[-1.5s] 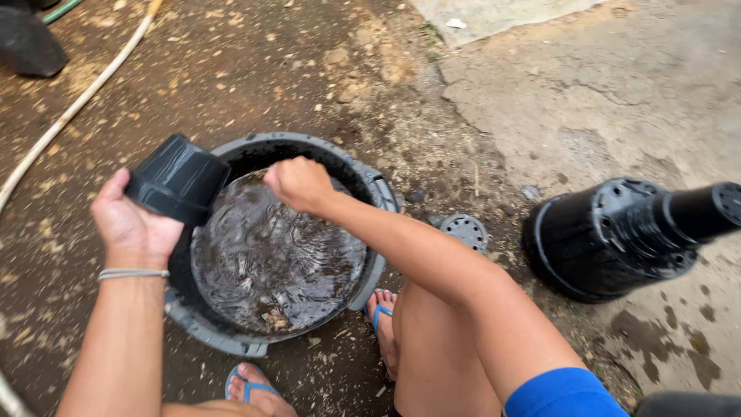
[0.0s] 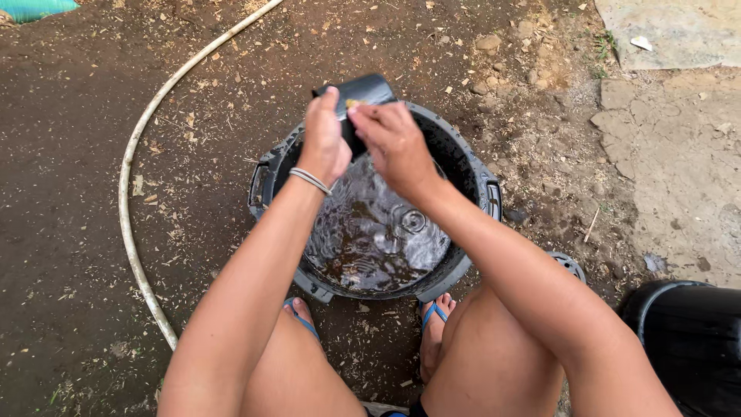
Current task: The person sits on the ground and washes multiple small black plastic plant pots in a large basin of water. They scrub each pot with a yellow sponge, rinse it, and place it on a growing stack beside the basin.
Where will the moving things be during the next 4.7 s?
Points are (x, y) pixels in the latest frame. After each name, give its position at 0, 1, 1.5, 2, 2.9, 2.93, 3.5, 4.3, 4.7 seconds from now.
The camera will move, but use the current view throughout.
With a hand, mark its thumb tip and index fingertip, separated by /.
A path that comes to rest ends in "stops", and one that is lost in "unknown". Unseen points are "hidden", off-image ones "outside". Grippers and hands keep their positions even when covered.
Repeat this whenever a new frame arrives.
small black plastic plant pot: (361, 102) (320, 82) (331, 74) (335, 85) (318, 190) (311, 191) (290, 175) (275, 191) (269, 208)
yellow sponge: (351, 104) (364, 97) (345, 110) (373, 114) (334, 148) (327, 150) (305, 142) (292, 157) (287, 173)
left hand: (329, 78)/(347, 81) (279, 95)/(292, 80) (292, 98)/(314, 80) (294, 81)/(317, 69) (325, 139)/(323, 140) (319, 141)/(317, 142) (297, 134)/(295, 136) (287, 150)/(280, 156) (281, 163)/(274, 167)
right hand: (367, 133)/(354, 112) (364, 121)/(364, 93) (354, 117)/(357, 111) (387, 107)/(386, 107) (404, 121)/(401, 128) (413, 126)/(414, 135) (408, 119)/(403, 120) (330, 21)/(325, 24) (341, 155)/(336, 152)

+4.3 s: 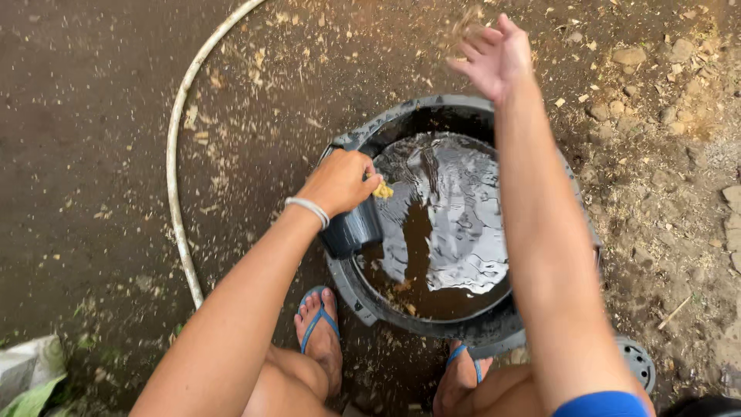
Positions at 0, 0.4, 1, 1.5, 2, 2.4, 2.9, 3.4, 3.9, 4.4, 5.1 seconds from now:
small black plastic plant pot: (351, 226) (337, 242) (336, 271) (328, 259) (391, 243) (433, 252) (436, 257) (469, 250) (510, 282) (469, 196) (441, 169)
yellow sponge: (381, 189) (371, 207) (371, 238) (362, 226) (424, 212) (463, 224) (485, 237) (507, 251) (570, 245) (508, 271) (541, 204)
left hand: (379, 181)/(367, 183) (367, 195)/(356, 195) (376, 226)/(362, 218) (365, 216)/(353, 210) (427, 203)/(413, 198) (461, 212)/(448, 209) (432, 209)/(415, 226) (468, 203)/(478, 213) (528, 232)/(537, 249) (423, 148)/(445, 156) (401, 113)/(421, 131)
right hand: (486, 26)/(475, 24) (437, 196)/(430, 189) (395, 352)/(376, 341) (586, 218)/(582, 209) (429, 277)/(443, 274) (455, 219)/(453, 209) (467, 241)/(472, 236) (506, 235)/(502, 236) (581, 255)/(576, 226) (527, 284)/(514, 265) (555, 216)/(552, 200)

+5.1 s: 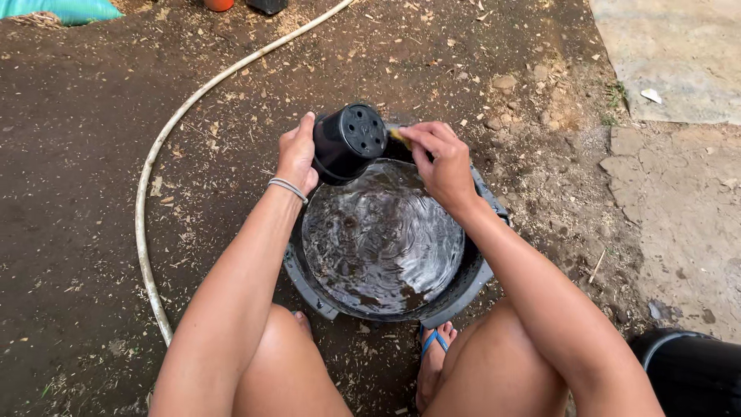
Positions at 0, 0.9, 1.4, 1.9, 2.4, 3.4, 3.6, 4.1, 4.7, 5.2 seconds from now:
small black plastic plant pot: (347, 142) (368, 158) (349, 125) (367, 134) (372, 140) (386, 140) (379, 131) (373, 128) (371, 108) (379, 124)
yellow sponge: (398, 136) (364, 143) (390, 135) (409, 130) (411, 133) (410, 128) (398, 138) (408, 119) (409, 121) (413, 114)
left hand: (310, 108)/(327, 119) (334, 122)/(352, 127) (319, 128)/(337, 114) (339, 129)/(359, 120) (339, 145)/(344, 125) (346, 108)/(377, 133) (354, 112)/(376, 130) (342, 109)/(367, 120) (336, 105)/(356, 105) (345, 98)/(374, 98)
right hand: (411, 143)/(401, 129) (382, 160)/(370, 143) (396, 149)/(394, 137) (411, 137)/(411, 135) (415, 141)/(418, 131) (426, 138)/(421, 124) (410, 152)/(402, 139) (417, 130)/(414, 122) (423, 129)/(420, 122) (426, 127)/(422, 116)

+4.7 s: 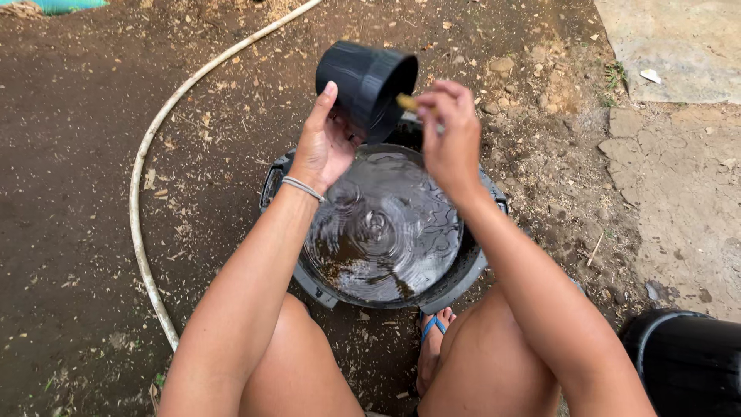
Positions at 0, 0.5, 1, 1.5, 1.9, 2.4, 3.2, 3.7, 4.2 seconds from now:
small black plastic plant pot: (367, 89) (377, 105) (374, 108) (387, 107) (362, 103) (349, 146) (382, 183) (384, 202) (371, 210)
yellow sponge: (406, 102) (410, 94) (418, 98) (425, 100) (382, 159) hidden hidden hidden hidden
left hand: (332, 87)/(352, 87) (340, 79)/(370, 79) (351, 93)/(347, 90) (360, 94)/(373, 94) (338, 90)/(350, 94) (361, 144)/(314, 118) (398, 184)/(361, 155) (383, 194)/(369, 194) (365, 193)/(352, 206)
right hand: (421, 110)/(418, 102) (424, 107)/(420, 96) (380, 137)/(372, 130) (435, 101)/(427, 92) (396, 157)/(395, 152) (394, 219)/(399, 214) (404, 230)/(404, 233) (393, 232)/(392, 235) (388, 240)/(385, 244)

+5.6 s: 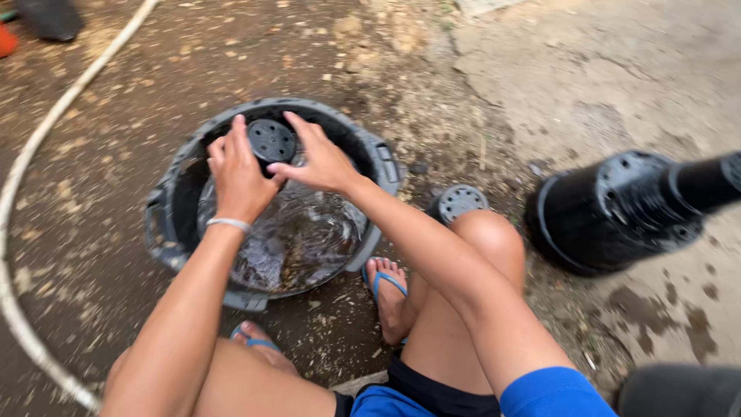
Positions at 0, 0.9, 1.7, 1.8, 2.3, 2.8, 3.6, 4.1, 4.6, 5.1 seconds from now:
small black plastic plant pot: (271, 145) outside (719, 183) (719, 183) (727, 180) (689, 203) (666, 202) (613, 170) (386, 137) (278, 166)
yellow sponge: hidden hidden hidden hidden hidden hidden (603, 257) (595, 249) (416, 194) (382, 182)
stack of small black plant pots: (692, 191) (692, 191) (683, 190) (681, 188) (685, 187) (665, 207) (647, 213) (609, 204) (387, 169) (241, 191)
left hand: (278, 174)/(235, 118) (287, 174)/(248, 133) (290, 207)/(262, 162) (291, 208)/(264, 163) (289, 215)/(260, 172) (288, 219)/(260, 176) (309, 210)/(283, 165) (321, 207)/(299, 172) (348, 152)/(374, 152) (253, 179)/(233, 185)
right hand: (270, 169)/(288, 110) outside (634, 217)/(737, 217) (630, 214)/(721, 212) (641, 214)/(694, 203) (610, 231)/(685, 230) (651, 246)/(606, 238) (625, 230)/(603, 225) (421, 161)/(406, 169) (314, 173)/(309, 182)

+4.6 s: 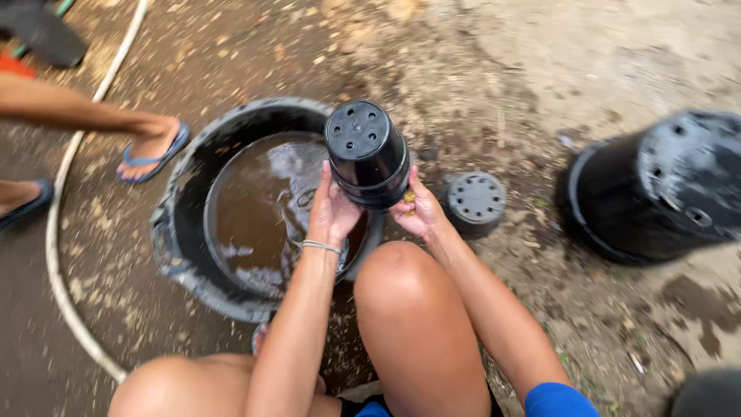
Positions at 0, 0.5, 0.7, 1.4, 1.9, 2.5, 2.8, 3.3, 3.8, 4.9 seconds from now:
small black plastic plant pot: (364, 141) (258, 183) (253, 191) (247, 159) (169, 104) (222, 200) (227, 208) (198, 165) (187, 225) (156, 210)
yellow sponge: (409, 198) (369, 189) (350, 185) (298, 172) (280, 191) (260, 212) (261, 220) (245, 207) (222, 189) (185, 171)
stack of small black plant pots: (373, 174) (234, 205) (232, 211) (219, 174) (88, 157) (65, 172) (67, 165) (69, 161) (132, 141) (114, 139)
left hand: (324, 163)/(358, 156) (238, 197)/(220, 205) (242, 205)/(221, 214) (224, 172)/(184, 182) (77, 176)/(47, 178) outside/(24, 197) outside/(25, 189) outside/(15, 173) (48, 174)/(131, 154) (36, 176)/(155, 166)
right hand: (412, 161)/(395, 171) (303, 181)/(301, 190) (304, 195)/(302, 202) (266, 149)/(283, 159) (203, 131)/(212, 86) (235, 227)/(243, 172) (242, 230)/(246, 180) (229, 188)/(214, 128) (197, 220)/(198, 162) (143, 196)/(147, 106)

